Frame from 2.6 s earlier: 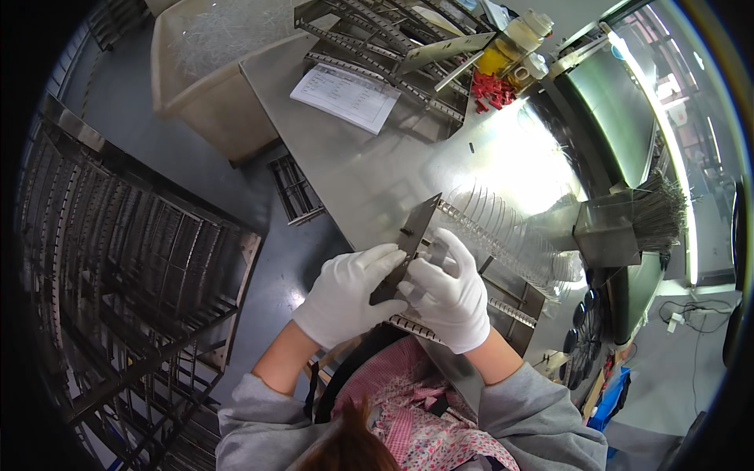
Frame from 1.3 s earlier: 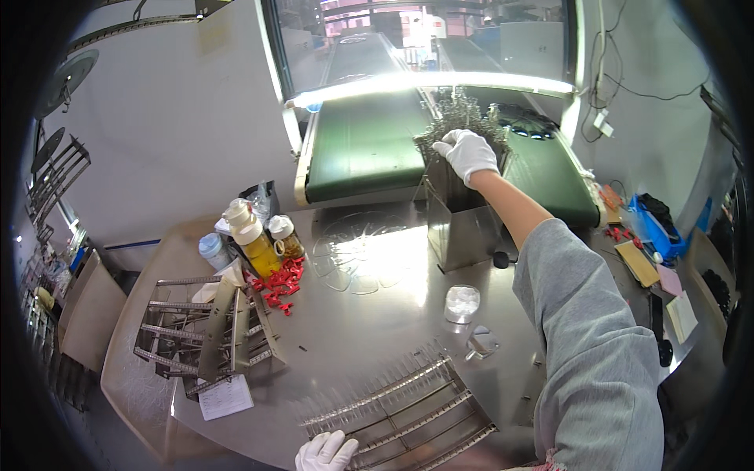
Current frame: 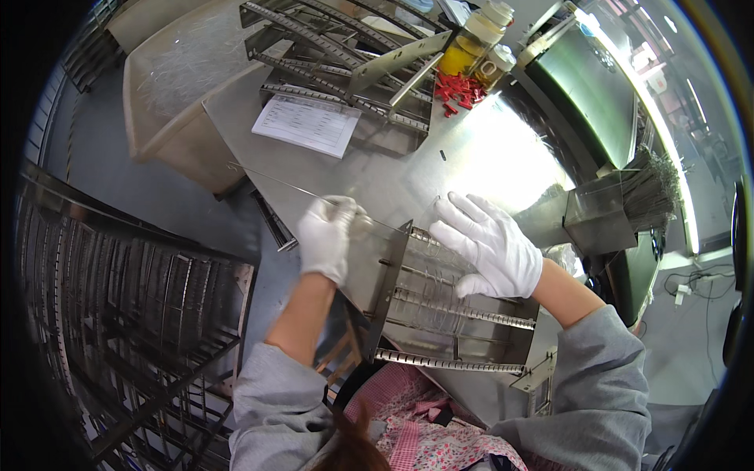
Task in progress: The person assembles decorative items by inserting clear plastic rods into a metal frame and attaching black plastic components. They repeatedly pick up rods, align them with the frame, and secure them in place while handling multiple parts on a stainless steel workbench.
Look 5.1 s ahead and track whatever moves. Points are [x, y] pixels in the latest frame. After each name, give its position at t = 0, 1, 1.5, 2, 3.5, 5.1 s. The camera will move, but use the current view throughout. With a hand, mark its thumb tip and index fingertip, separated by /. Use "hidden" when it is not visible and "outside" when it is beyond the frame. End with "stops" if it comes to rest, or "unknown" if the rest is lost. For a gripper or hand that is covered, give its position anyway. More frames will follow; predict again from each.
metal rack of clear lenses: [454, 304] [453, 319] [448, 312] [455, 316] [416, 284] [433, 238]
thin metal rod: [316, 197] [316, 211] [316, 218] hidden hidden hidden
black spoked lens wheel: [591, 324] [591, 324] [591, 324] [591, 324] [591, 324] [638, 251]
left hand: [346, 198]/[348, 200] [283, 181]/[289, 181] [304, 191]/[301, 194] [311, 181]/[314, 186] [327, 227]/[332, 188] [526, 382]/[538, 362]
right hand: [452, 299]/[433, 226] [481, 304]/[481, 247] [482, 302]/[478, 244] [489, 311]/[488, 252] [574, 454]/[570, 430] [637, 271]/[637, 273]

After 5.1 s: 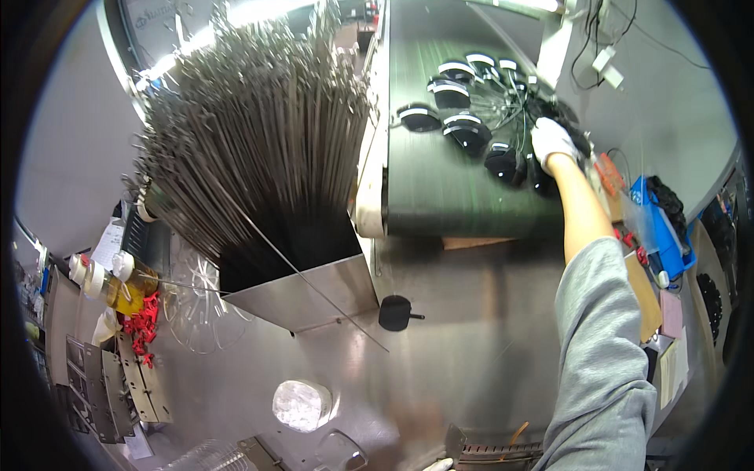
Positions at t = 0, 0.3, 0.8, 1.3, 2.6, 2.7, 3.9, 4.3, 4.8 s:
black spoked lens wheel: [501, 118] [505, 120] outside hidden hidden hidden hidden hidden hidden
left hand: outside/[450, 470] outside/[445, 462] outside/[489, 432] unknown
right hand: [531, 137]/[534, 136] [536, 136]/[536, 141] outside unknown

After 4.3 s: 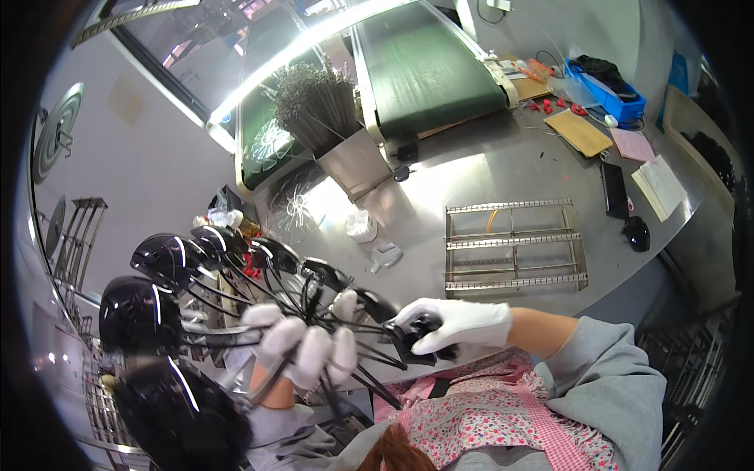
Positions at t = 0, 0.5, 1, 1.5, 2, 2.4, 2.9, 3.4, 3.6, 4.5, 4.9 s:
black spoked lens wheel: [300, 330] [321, 328] [341, 316] [332, 314] [340, 315] [359, 323] [373, 346] [376, 350] [389, 375] [631, 307] hidden
stack of dark lenses: [422, 333] [406, 343] [409, 341] [421, 315] [424, 309] [419, 302] [425, 285] [445, 261] [451, 269] [587, 217] [641, 235]
left hand: [330, 303]/[342, 332] [362, 327]/[353, 340] [383, 333]/[366, 322] [318, 309]/[315, 291] [342, 334]/[314, 286] [370, 387]/[335, 295] [354, 408]/[348, 316] [365, 417]/[381, 327] [365, 427]/[397, 356] [639, 342]/[640, 253] [686, 182]/[679, 73]
right hand: [410, 352]/[395, 323] [396, 366]/[384, 336] [407, 351]/[397, 326] [410, 337]/[404, 306] [417, 334]/[406, 298] [412, 329]/[406, 293] [417, 306]/[412, 268] [440, 269]/[434, 233] [444, 280]/[431, 247] [572, 215]/[600, 197] [622, 235]/[653, 209]

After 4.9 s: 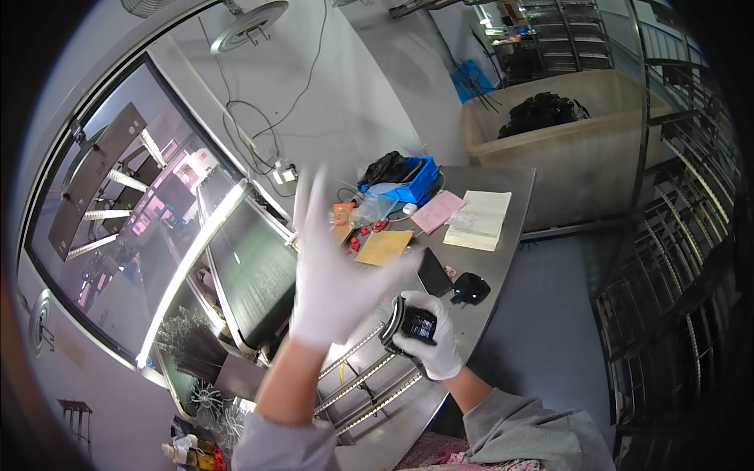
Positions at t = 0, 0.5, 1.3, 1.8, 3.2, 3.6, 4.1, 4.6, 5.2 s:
stack of dark lenses: [412, 326] [337, 440] [301, 382] [315, 383] [338, 353] [344, 357] [354, 340] stops
stack of dark lenses: hidden hidden [256, 421] [307, 424] hidden hidden hidden [299, 365] [299, 365]
small pile of dark lenses: [470, 288] [470, 288] [470, 288] [470, 288] [470, 288] [470, 288] [470, 288] [479, 303] [461, 312]
left hand: [391, 269]/[308, 201] [361, 454]/[356, 418] [291, 428]/[280, 406] [360, 428]/[326, 409] [342, 387]/[326, 354] [338, 393]/[324, 357] [346, 392]/[326, 349] [386, 361]/[377, 323] [353, 377]/[337, 343]
right hand: [392, 343]/[409, 298] [339, 439]/[316, 428] [294, 394]/[303, 369] [330, 394]/[311, 389] [354, 373]/[329, 346] [363, 370]/[335, 355] [410, 348]/[386, 308] [478, 319]/[476, 289] [463, 329]/[458, 302]

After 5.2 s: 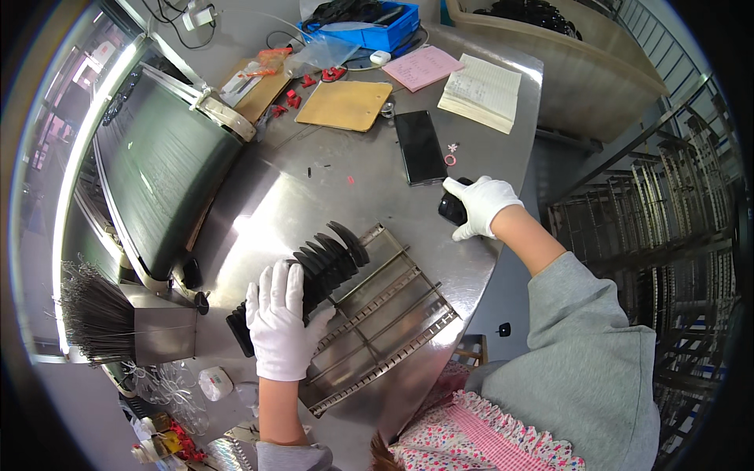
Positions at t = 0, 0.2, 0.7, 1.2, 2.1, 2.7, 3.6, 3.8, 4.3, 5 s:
slotted metal rack: [365, 320] [365, 320] [365, 320] [365, 320] [365, 320] [365, 320] [355, 312] [371, 300] [366, 319] [339, 347]
thin metal rod: hidden hidden hidden hidden hidden hidden hidden [72, 324] [130, 329] [249, 325]
small pile of dark lenses: [455, 205] [452, 209] [433, 197] [356, 233] [365, 215] [372, 223] [305, 286] stops
left hand: [323, 312]/[294, 264] [329, 313]/[297, 264] [325, 323]/[286, 274] [320, 321]/[284, 270] [384, 280]/[366, 222] [405, 271]/[373, 203] [79, 340]/[79, 350] [71, 327]/[77, 333] [92, 409]/[90, 407] [237, 325]/[243, 322]
right hand: [467, 230]/[456, 192] [462, 227]/[456, 195] [432, 221]/[414, 166] [382, 259]/[354, 232] [409, 254]/[398, 204] [410, 248]/[388, 178] [424, 338]/[414, 326] [447, 338]/[431, 317] [438, 360]/[437, 321] [323, 337]/[266, 302]

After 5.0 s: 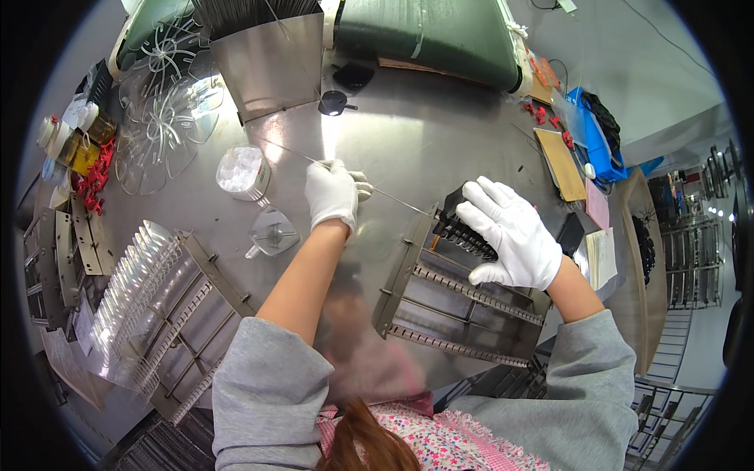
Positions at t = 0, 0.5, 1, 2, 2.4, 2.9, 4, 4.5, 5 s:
slotted metal rack: [465, 300] [472, 299] [523, 307] [540, 318] [506, 306] [499, 304] hidden hidden hidden
thin metal rod: [344, 174] [349, 177] [363, 188] hidden hidden hidden hidden hidden hidden
clear spoked lens wheel: [168, 49] [168, 49] [168, 49] [168, 49] [168, 49] [168, 49] [165, 56] [87, 61] hidden
left hand: [337, 160]/[342, 165] [382, 181]/[380, 184] [340, 163]/[342, 172] [348, 174]/[348, 167] [391, 215]/[391, 187] [412, 234]/[396, 198] [125, 385]/[121, 376] [94, 379]/[89, 367] unknown
right hand: [467, 281]/[463, 205] [460, 279]/[459, 202] [467, 276]/[465, 215] [525, 306]/[542, 255] [534, 247]/[541, 223] [547, 268]/[566, 246] [166, 69]/[179, 48] [84, 60]/[83, 62] unknown

